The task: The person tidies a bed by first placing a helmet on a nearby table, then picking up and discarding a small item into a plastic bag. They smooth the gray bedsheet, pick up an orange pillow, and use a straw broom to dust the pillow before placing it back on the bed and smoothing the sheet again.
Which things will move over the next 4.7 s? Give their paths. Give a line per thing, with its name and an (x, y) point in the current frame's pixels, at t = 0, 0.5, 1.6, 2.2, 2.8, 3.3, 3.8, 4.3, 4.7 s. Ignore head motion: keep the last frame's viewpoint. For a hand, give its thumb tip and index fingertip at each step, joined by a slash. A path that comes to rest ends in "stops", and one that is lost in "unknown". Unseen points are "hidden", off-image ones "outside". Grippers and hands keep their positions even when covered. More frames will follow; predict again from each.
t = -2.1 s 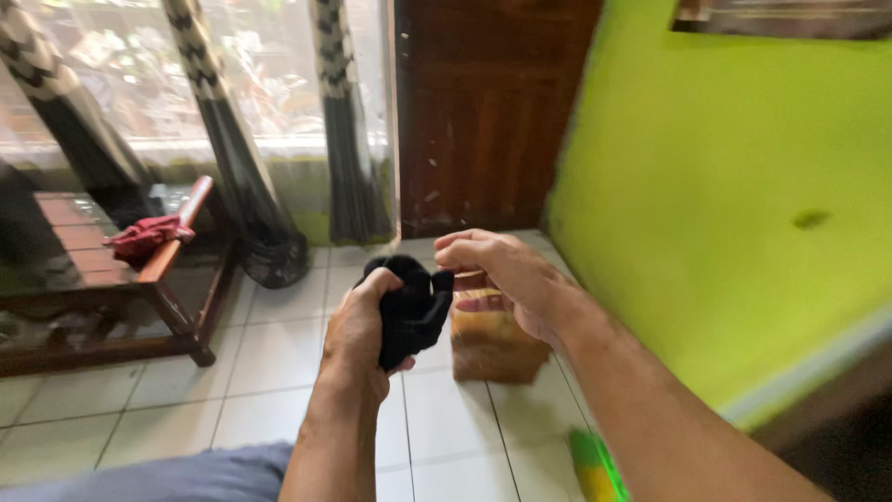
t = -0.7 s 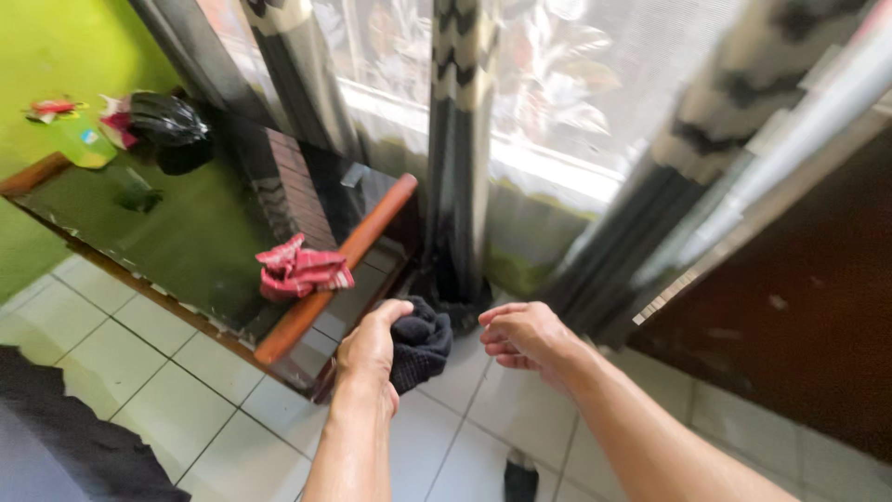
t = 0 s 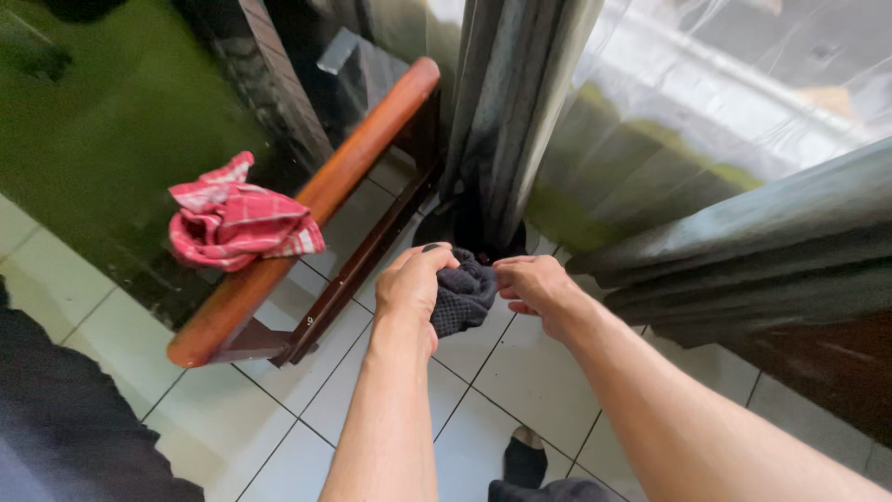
black socks bundle: (463, 293) (459, 271) (400, 285) (271, 244) outside hidden hidden hidden hidden
black motorcycle helmet: (453, 233) (453, 233) (424, 258) (343, 174) hidden hidden hidden hidden hidden
left hand: (453, 259)/(450, 244) (450, 248)/(439, 240) (389, 249)/(388, 248) (210, 170)/(241, 190) outside unknown
right hand: (496, 266)/(490, 268) (472, 251)/(491, 236) (446, 223)/(452, 241) (435, 20)/(439, 108) outside outside (147, 151)/outside unknown

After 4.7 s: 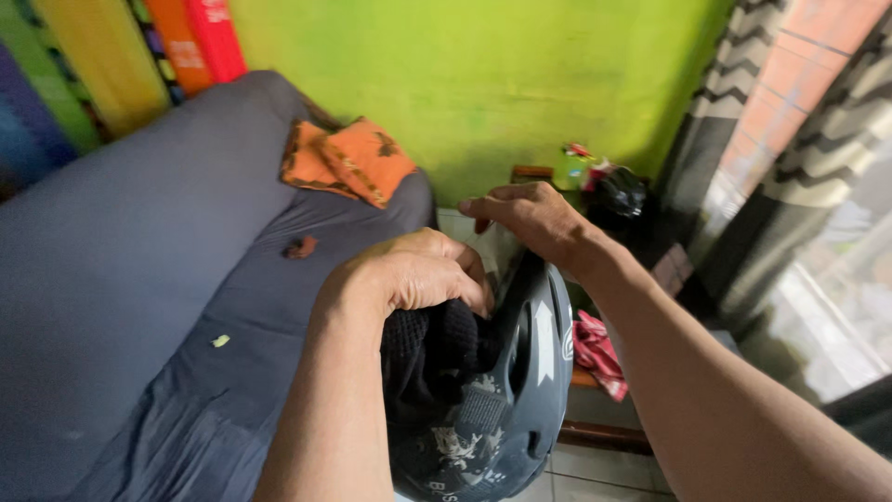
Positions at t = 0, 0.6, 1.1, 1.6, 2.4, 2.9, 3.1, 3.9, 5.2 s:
black socks bundle: (432, 351) outside hidden hidden hidden outside outside outside outside
black motorcycle helmet: (481, 383) outside outside outside outside outside outside outside outside
left hand: (478, 311)/(483, 301) outside unknown
right hand: (470, 205)/(482, 230) outside outside unknown

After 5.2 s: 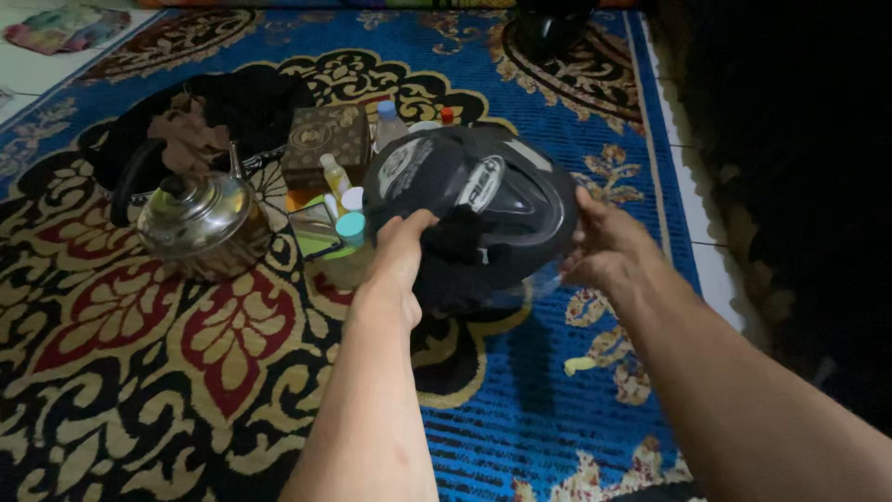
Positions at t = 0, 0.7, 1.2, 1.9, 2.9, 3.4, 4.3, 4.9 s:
black socks bundle: (454, 251) (441, 273) (454, 278) (561, 179) hidden hidden hidden hidden
black motorcycle helmet: (474, 212) (455, 229) (440, 221) (420, 193) hidden hidden hidden hidden
left hand: (433, 219)/(397, 219) (428, 235)/(390, 221) (441, 236)/(404, 224) (529, 92)/(528, 136) unknown
right hand: (584, 186)/(579, 204) (563, 247)/(553, 256) (542, 225)/(555, 223) (685, 95)/(667, 102) unknown

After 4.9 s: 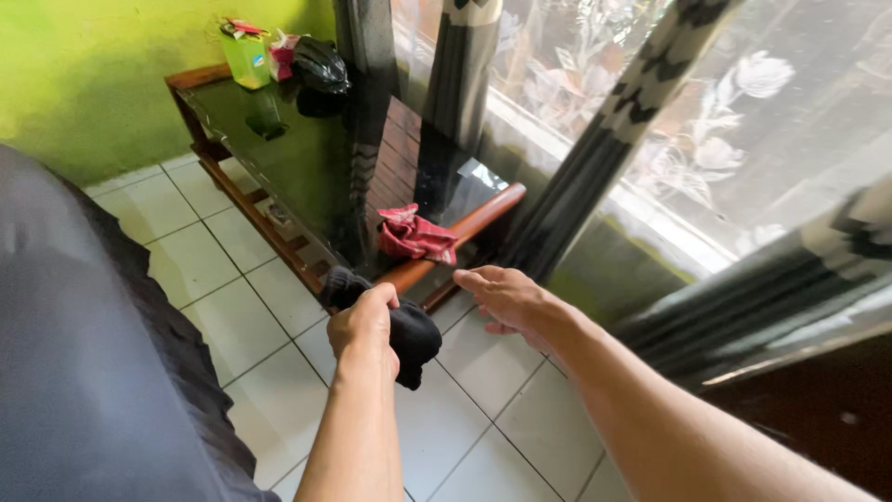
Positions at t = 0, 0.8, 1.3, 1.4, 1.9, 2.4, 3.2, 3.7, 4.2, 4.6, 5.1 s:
black socks bundle: (401, 330) (362, 279) (320, 251) (324, 239) (369, 199) (383, 193) (318, 209) (309, 198) (383, 176) (440, 177) (380, 186)
red checkered cloth: (415, 236) (390, 218) (363, 231) (376, 226) (406, 205) (414, 193) (390, 200) (377, 191) (441, 179) (482, 175) (451, 196)
left hand: (393, 296)/(382, 301) (360, 265)/(351, 280) (335, 255)/(324, 258) (334, 238)/(321, 242) (368, 207)/(357, 202) (383, 202)/(370, 191) (320, 208)/(313, 209) (310, 204)/(301, 201) (382, 177)/(375, 172) (431, 181)/(427, 166) (381, 189)/(374, 189)
right hand: (457, 269)/(460, 276) (400, 232)/(404, 202) (369, 231)/(356, 223) (353, 251)/(337, 238) (371, 228)/(362, 207) (403, 193)/(396, 184) (337, 220)/(330, 199) (322, 204)/(311, 185) (389, 177)/(387, 159) (463, 164)/(466, 155) (402, 196)/(403, 185)

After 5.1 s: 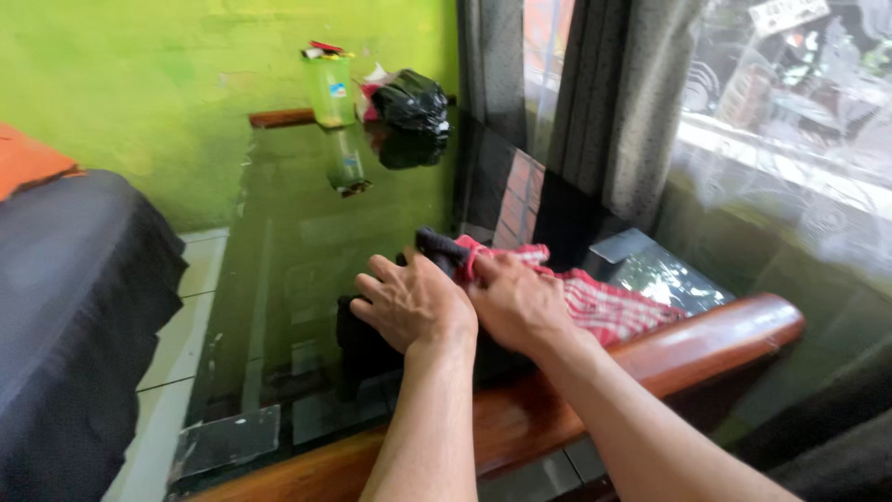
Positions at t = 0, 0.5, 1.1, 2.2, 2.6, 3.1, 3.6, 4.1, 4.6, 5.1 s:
black socks bundle: (425, 262) (542, 272) (339, 219) (278, 212) (341, 204) (382, 213) (425, 164) (426, 179) (381, 219) (409, 204)
red checkered cloth: (578, 293) (676, 286) (603, 248) (380, 253) (432, 240) (456, 228) (480, 199) (477, 216) (439, 251) (464, 243)
black plastic bag: (410, 102) (410, 102) (410, 102) (410, 102) (410, 102) (410, 102) (410, 102) (422, 140) (360, 132) (325, 140)
left hand: (425, 269)/(414, 267) (530, 295)/(522, 271) (356, 237)/(325, 221) (285, 230)/(251, 212) (358, 225)/(318, 208) (405, 221)/(362, 214) (438, 177)/(417, 174) (435, 198)/(413, 189) (403, 225)/(383, 243) (418, 211)/(401, 228)
right hand: (469, 285)/(477, 262) (593, 269)/(619, 245) (534, 230)/(561, 216) (327, 304)/(328, 247) (370, 292)/(372, 238) (395, 272)/(396, 230) (449, 174)/(460, 160) (457, 209)/(462, 202) (425, 247)/(416, 238) (425, 293)/(426, 261)

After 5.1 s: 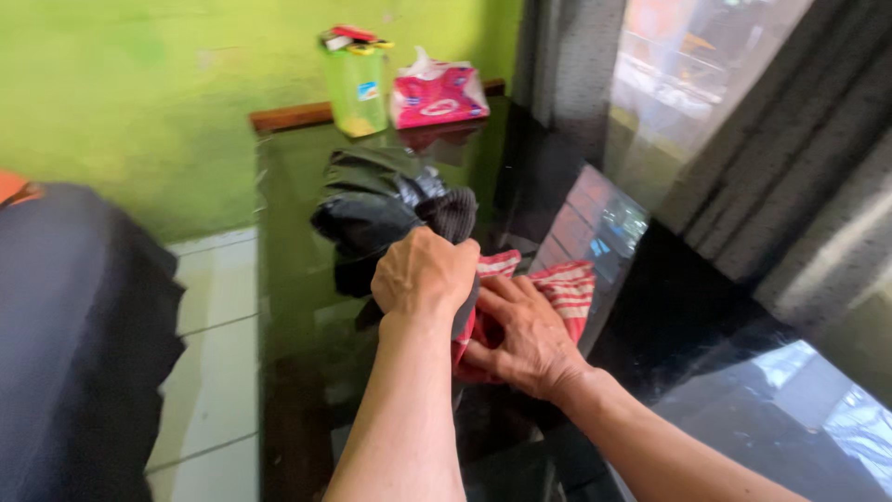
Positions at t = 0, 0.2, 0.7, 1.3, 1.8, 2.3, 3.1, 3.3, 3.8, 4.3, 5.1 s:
black socks bundle: (449, 230) (459, 239) (485, 260) (592, 273) (566, 292) (303, 375) outside outside outside (230, 476) (464, 485)
red checkered cloth: (530, 304) (567, 302) (591, 268) (730, 302) (786, 316) (679, 406) outside hidden hidden hidden hidden
black plastic bag: (376, 202) (390, 212) (439, 239) (612, 269) (638, 357) hidden hidden hidden hidden hidden outside
left hand: (462, 242)/(436, 256) (467, 254)/(446, 267) (502, 273)/(474, 279) (611, 288)/(578, 298) (585, 314)/(543, 318) (329, 394)/(308, 412) outside outside unknown
right hand: (466, 345)/(465, 300) (497, 312)/(496, 284) (511, 268)/(514, 230) (630, 259)/(651, 235) (673, 281)/(714, 259) (528, 322)/(585, 281) (221, 405)/(294, 327) (195, 403)/(246, 279) (288, 359)/(239, 312) outside/(300, 432) (537, 456)/(453, 398)

